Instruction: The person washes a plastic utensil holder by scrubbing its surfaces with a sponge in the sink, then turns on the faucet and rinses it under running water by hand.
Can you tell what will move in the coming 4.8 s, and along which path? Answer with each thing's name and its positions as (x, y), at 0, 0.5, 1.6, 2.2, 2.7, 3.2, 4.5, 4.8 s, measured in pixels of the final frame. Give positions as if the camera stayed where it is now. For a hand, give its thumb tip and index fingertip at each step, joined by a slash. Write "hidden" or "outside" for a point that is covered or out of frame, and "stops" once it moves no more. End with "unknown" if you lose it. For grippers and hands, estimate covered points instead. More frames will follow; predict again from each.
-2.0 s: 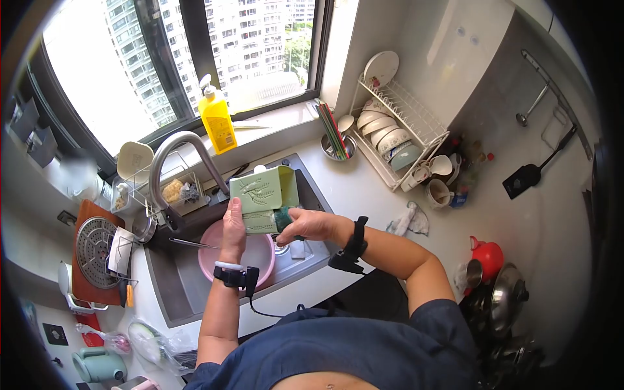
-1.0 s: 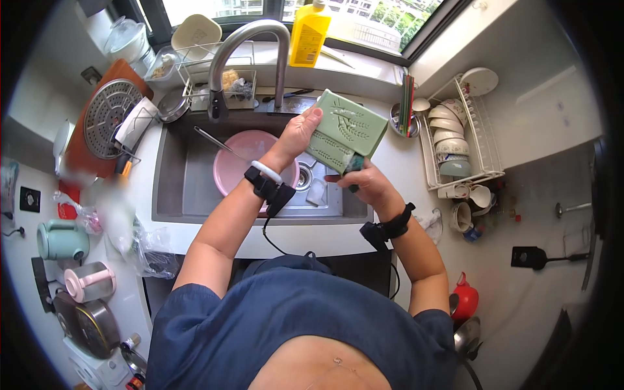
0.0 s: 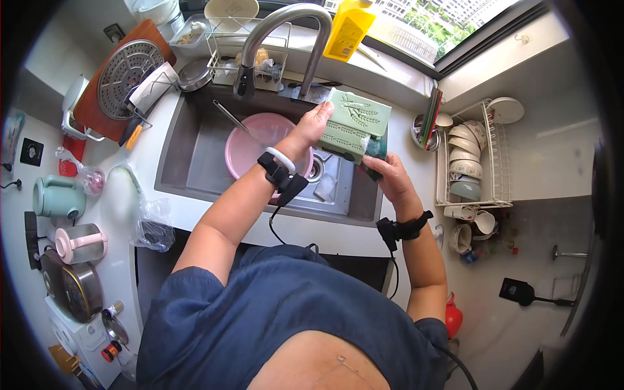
light green plastic utensil holder: (354, 125) (351, 133) (359, 138) (357, 143) (357, 143) (329, 131) (307, 115) (329, 124)
dark green scouring sponge: (376, 151) (374, 142) hidden hidden hidden (371, 151) (367, 145) (362, 142)
left hand: (330, 102)/(340, 105) (327, 118)/(339, 128) (339, 116)/(348, 123) (339, 118)/(347, 122) (339, 120)/(346, 128) (309, 111)/(317, 118) (298, 122)/(324, 131) (317, 127)/(334, 137)
right hand: (367, 157)/(360, 150) (374, 133)/(358, 136) (346, 174)/(340, 158) (339, 183)/(332, 158) (344, 176)/(340, 164) (378, 161)/(372, 160) (371, 150)/(362, 144) (366, 143)/(353, 135)

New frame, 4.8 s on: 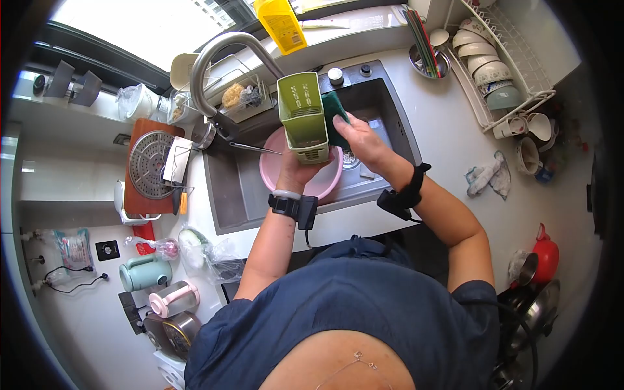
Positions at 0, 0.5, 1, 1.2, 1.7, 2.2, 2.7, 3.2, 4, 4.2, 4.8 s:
light green plastic utensil holder: (303, 117) (328, 140) (333, 137) (339, 143) (344, 145) (348, 147) (348, 147) (349, 146) (350, 145) (352, 147) (353, 149)
dark green scouring sponge: (334, 117) (354, 102) (347, 113) (339, 123) (343, 119) (345, 120) (346, 121) (349, 121) (353, 123) (357, 121) (348, 118)
left hand: (294, 126)/(317, 125) (300, 132)/(309, 123) (321, 137)/(311, 122) (325, 141)/(319, 122) (331, 146)/(325, 126) (332, 149)/(330, 131) (334, 150)/(328, 131) (337, 151)/(329, 131) (333, 153)/(328, 129) (336, 157)/(333, 131) (341, 150)/(335, 126)
right hand: (336, 117)/(324, 116) (365, 94)/(351, 100) (347, 142)/(332, 122) (333, 153)/(322, 131) (339, 116)/(338, 95) (339, 113)/(338, 103) (340, 117)/(339, 106) (341, 115)/(341, 104) (344, 108)/(340, 118) (348, 107)/(344, 124) (348, 111)/(343, 116)

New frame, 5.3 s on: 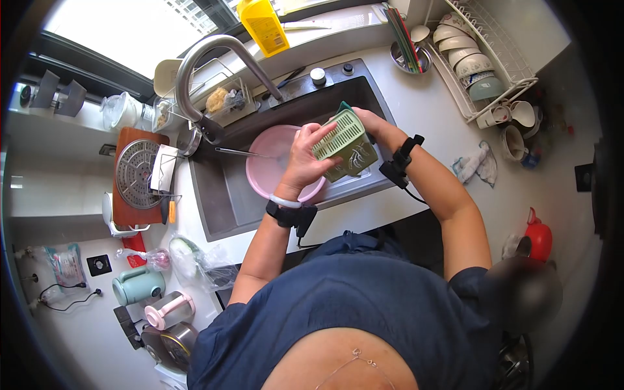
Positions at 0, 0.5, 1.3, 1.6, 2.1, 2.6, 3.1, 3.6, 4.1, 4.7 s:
light green plastic utensil holder: (344, 144) (338, 139) (343, 136) (351, 112) (343, 107) (337, 112) (318, 122) (302, 123) (277, 150) (255, 158)
dark green scouring sponge: (346, 107) (347, 111) (378, 128) (387, 84) (379, 87) (375, 103) (367, 111) (358, 123) (357, 131) (351, 126)
left hand: (336, 159)/(333, 124) (331, 148)/(309, 112) (317, 131)/(312, 115) (324, 118)/(333, 111) (316, 113)/(325, 106) (314, 119)/(316, 109) (292, 133)/(306, 129) (284, 137)/(305, 132) (261, 165)/(275, 160) (237, 172)/(245, 170)
right hand: (343, 108)/(334, 119) (346, 108)/(335, 112) (367, 107)/(354, 119) (385, 85)/(362, 86) (368, 93)/(355, 101) (359, 108)/(353, 113) (376, 102)/(363, 106) (361, 116)/(355, 123) (356, 132)/(357, 135) (315, 93)/(330, 84)

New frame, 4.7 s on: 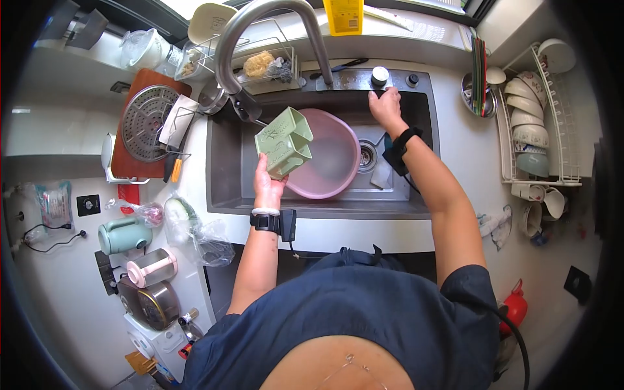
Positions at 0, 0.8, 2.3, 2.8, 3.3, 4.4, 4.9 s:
light green plastic utensil holder: (284, 142) (336, 124) (335, 129) (339, 126) (327, 129) (280, 128) (262, 133)
left hand: (260, 153)/(269, 151) (315, 118)/(313, 116) (309, 129)/(313, 130) (314, 128)/(318, 130) (302, 134)/(309, 135) (265, 135)/(260, 128) (251, 134)/(251, 125)
right hand: (371, 93)/(389, 90) (369, 74)/(383, 72) (370, 77)/(375, 73) (369, 72)/(375, 72) (371, 79)/(375, 74) (292, 118)/(288, 107) (257, 129)/(256, 113)

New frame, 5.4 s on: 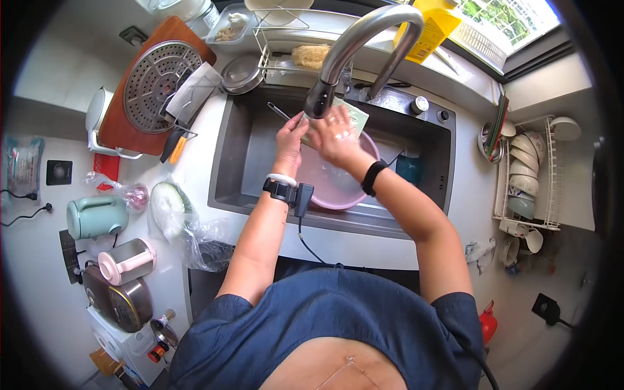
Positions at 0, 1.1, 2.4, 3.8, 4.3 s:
light green plastic utensil holder: (336, 122) (331, 123) (339, 121) (335, 143) (320, 137)
left hand: (305, 120)/(303, 113) (309, 120)/(299, 106) (295, 111)/(308, 107) (315, 115)/(315, 109) (291, 107)/(299, 105)
right hand: (317, 127)/(321, 106) (344, 104)/(360, 90) (361, 125)/(355, 122) (341, 126)/(329, 128) (343, 116)/(325, 130)

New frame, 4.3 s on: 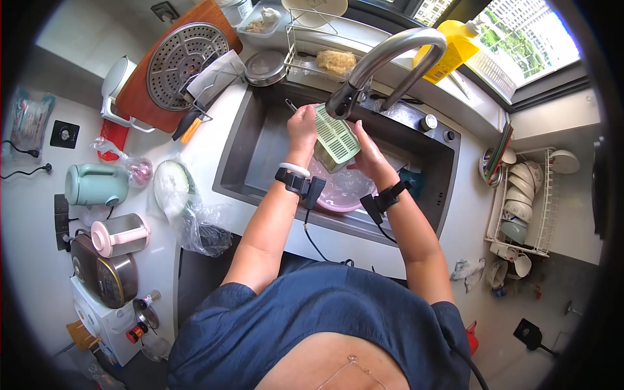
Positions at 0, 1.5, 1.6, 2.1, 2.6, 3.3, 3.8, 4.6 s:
light green plastic utensil holder: (334, 138) (356, 135) (348, 130) (318, 120) (317, 130) (320, 132) (317, 123) (312, 112)
left hand: (311, 106)/(318, 105) (361, 145)/(355, 114) (355, 140)/(345, 108) (329, 127)/(308, 104) (332, 134)/(322, 115) (332, 146)/(317, 116) (329, 132)/(314, 105) (330, 125)/(309, 103)
right hand: (359, 122)/(339, 132) (371, 118)/(372, 114) (364, 118)/(373, 109) (326, 125)/(325, 110) (329, 130)/(335, 111) (335, 138)/(333, 123) (339, 132)/(343, 118) (330, 114)/(325, 106)

